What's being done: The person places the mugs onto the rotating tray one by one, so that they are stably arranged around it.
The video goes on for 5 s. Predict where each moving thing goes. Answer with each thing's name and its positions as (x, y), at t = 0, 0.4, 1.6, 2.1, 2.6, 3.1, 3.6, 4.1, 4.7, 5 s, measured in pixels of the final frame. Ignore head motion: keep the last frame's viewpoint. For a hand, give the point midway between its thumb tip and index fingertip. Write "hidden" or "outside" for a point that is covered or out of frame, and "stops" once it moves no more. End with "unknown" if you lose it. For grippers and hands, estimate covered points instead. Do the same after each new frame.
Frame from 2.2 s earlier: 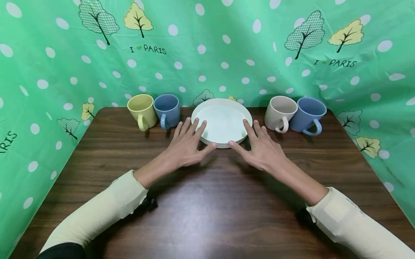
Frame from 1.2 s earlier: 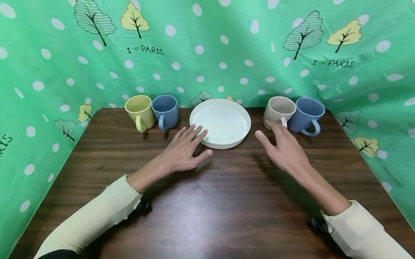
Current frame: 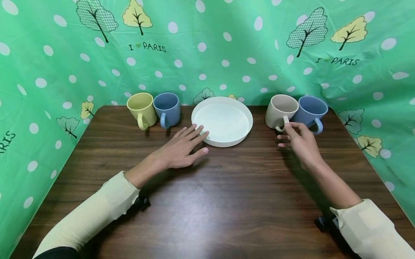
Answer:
beige mug: (281, 112) (282, 112) (279, 112) (274, 109) (267, 106) (257, 109) (250, 111) (241, 116) (227, 122) (224, 124)
right hand: (294, 123) (289, 121) (290, 122) (286, 119) (280, 119) (272, 122) (265, 125) (259, 129) (251, 134) (249, 135)

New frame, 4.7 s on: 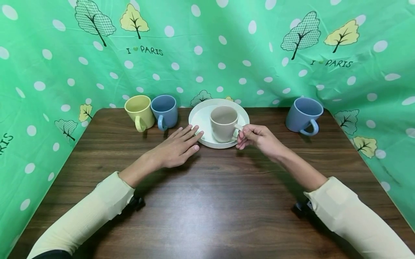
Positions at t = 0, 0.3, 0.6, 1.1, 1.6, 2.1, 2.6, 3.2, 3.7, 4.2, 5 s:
beige mug: (224, 124) (220, 125) (218, 126) (219, 126) (220, 125) (215, 125) stops
right hand: (247, 135) (245, 136) (245, 136) (246, 136) (243, 135) (252, 129) (273, 123) (292, 124) (303, 124) (314, 123) (330, 122)

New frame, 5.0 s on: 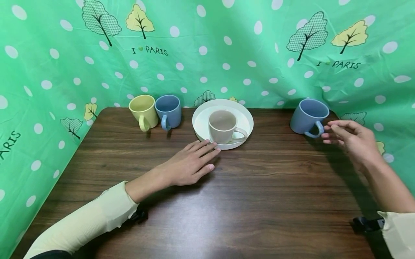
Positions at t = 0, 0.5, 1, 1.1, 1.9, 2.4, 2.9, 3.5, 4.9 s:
blue mug: (309, 117) (309, 117) (309, 116) (309, 116) (309, 116) (309, 116) (309, 116) (309, 117) (284, 112)
right hand: (336, 124) (329, 130) (322, 129) (322, 129) (320, 129) (320, 128) (320, 130) (324, 130) (303, 128)

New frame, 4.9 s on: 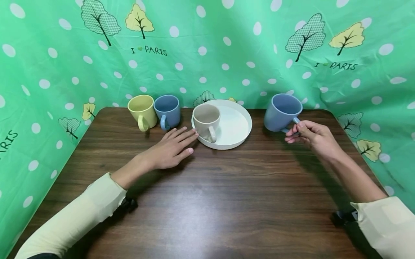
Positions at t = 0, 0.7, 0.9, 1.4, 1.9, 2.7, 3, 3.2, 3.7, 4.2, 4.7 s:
blue mug: (283, 112) (259, 113) (252, 113) (238, 120) (233, 122) (233, 121) (234, 121) (234, 121) (231, 126) stops
right hand: (302, 129) (281, 128) (275, 128) (262, 132) (259, 131) (257, 127) (258, 125) (258, 123) (257, 126) (256, 128) (253, 129)

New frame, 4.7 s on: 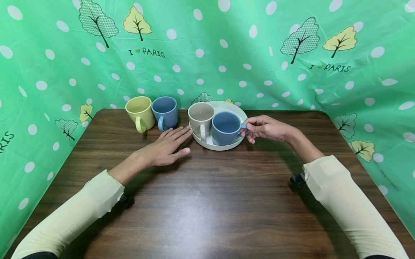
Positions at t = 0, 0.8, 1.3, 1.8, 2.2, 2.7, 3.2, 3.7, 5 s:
right hand: (250, 130) (258, 116) (259, 115) (257, 118) (254, 118) (255, 119) (255, 121) (257, 123) (257, 128)

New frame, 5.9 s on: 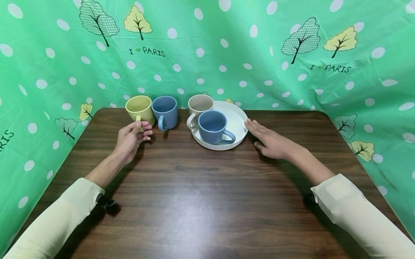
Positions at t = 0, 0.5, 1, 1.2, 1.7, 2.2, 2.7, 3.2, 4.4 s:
yellow-green mug: (141, 112) (141, 112) (140, 112) (141, 112) (141, 113) (138, 112) (135, 115) (134, 118) (135, 123)
left hand: (149, 122) (149, 121) (150, 122) (151, 123) (149, 124) (145, 124) (143, 129) (140, 132) (138, 141)
right hand: (257, 133) (256, 136) (254, 141) (254, 141) (252, 143) (251, 145) (248, 148) (241, 151) (249, 138)

